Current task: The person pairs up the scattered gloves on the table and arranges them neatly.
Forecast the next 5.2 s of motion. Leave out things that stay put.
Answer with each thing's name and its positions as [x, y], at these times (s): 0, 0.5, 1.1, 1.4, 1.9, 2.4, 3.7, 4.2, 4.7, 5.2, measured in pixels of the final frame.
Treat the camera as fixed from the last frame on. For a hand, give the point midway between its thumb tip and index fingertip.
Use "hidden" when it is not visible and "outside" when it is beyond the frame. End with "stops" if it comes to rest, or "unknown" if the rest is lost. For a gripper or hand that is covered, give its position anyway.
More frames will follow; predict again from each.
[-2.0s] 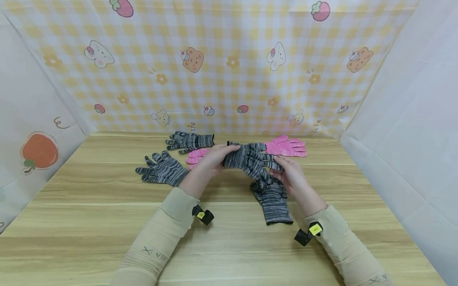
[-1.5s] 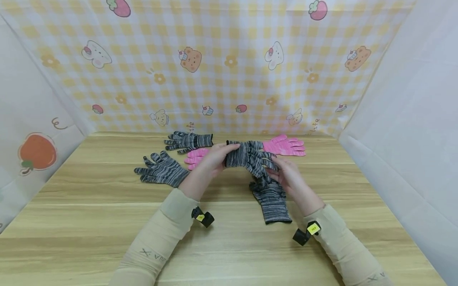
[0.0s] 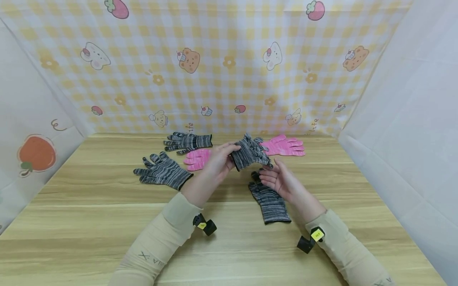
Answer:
grey and black knit glove: [250, 153] [257, 157] [262, 161] [265, 166] [270, 173] [272, 175] [271, 192] stops
grey and black knit glove: [270, 199] [270, 199] [270, 199] [270, 199] [270, 199] [270, 199] [270, 199] [274, 218] stops
left hand: [239, 144] [245, 150] [249, 153] [252, 157] [256, 163] [257, 173] [255, 180] [254, 180] [250, 175] [248, 176]
right hand: [269, 164] [271, 161] [277, 159] [281, 161] [282, 162] [280, 164] [275, 182] [275, 186] [275, 185] [282, 177]

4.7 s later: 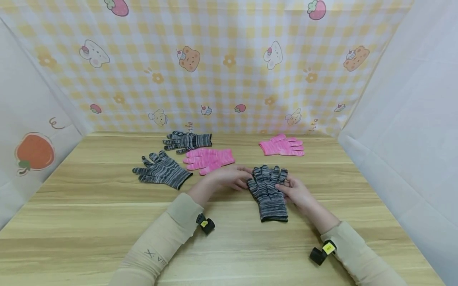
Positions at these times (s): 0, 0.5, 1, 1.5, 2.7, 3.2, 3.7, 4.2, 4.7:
left hand: [250, 175] [248, 175] [250, 181] [248, 186] stops
right hand: [275, 185] [282, 177] [282, 176] [279, 176] [280, 176] [278, 180] [270, 205] [270, 218] [264, 216]

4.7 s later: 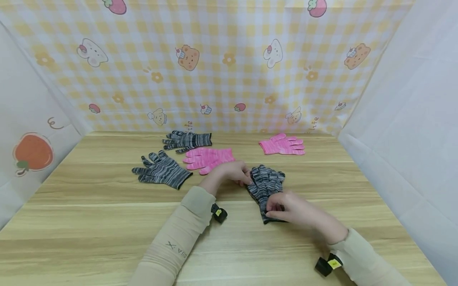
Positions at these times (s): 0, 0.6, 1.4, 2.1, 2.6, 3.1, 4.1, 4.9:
left hand: [246, 184] [248, 184] [246, 185] [248, 182] [253, 173] [251, 174] [249, 171] [250, 171]
right hand: [265, 215] [265, 223] [267, 225] stops

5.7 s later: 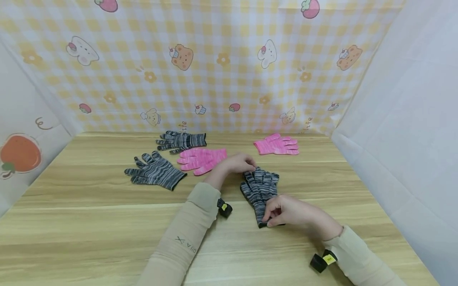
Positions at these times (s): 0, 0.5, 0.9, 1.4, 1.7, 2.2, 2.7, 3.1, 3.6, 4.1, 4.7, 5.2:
left hand: [254, 169] [255, 170] [252, 169] [254, 173] [255, 172] [256, 173] [263, 175] [268, 177] [266, 173] [264, 173] [261, 172] [261, 169]

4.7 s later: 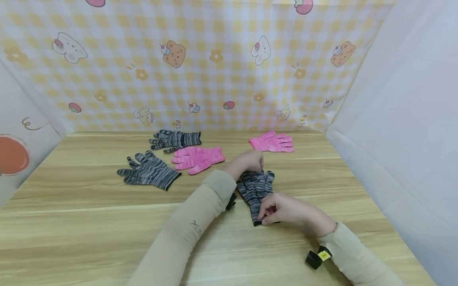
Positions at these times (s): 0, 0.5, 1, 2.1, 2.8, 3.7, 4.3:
left hand: [256, 170] [257, 167] [255, 167] [272, 175] [267, 171] [270, 170] [273, 173]

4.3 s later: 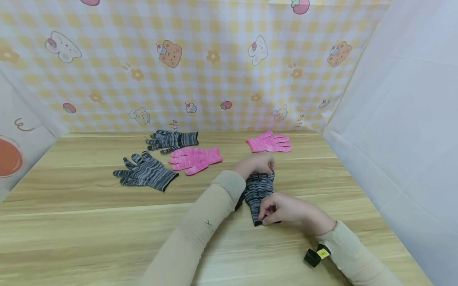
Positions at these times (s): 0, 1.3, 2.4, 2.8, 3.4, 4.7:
grey and black knit glove: [258, 189] [258, 190] [260, 199] stops
left hand: [271, 173] [253, 159] [210, 142] [191, 136] [172, 135] [167, 143]
right hand: [260, 224] [259, 220] [245, 181] [237, 164] [230, 145] [220, 143]

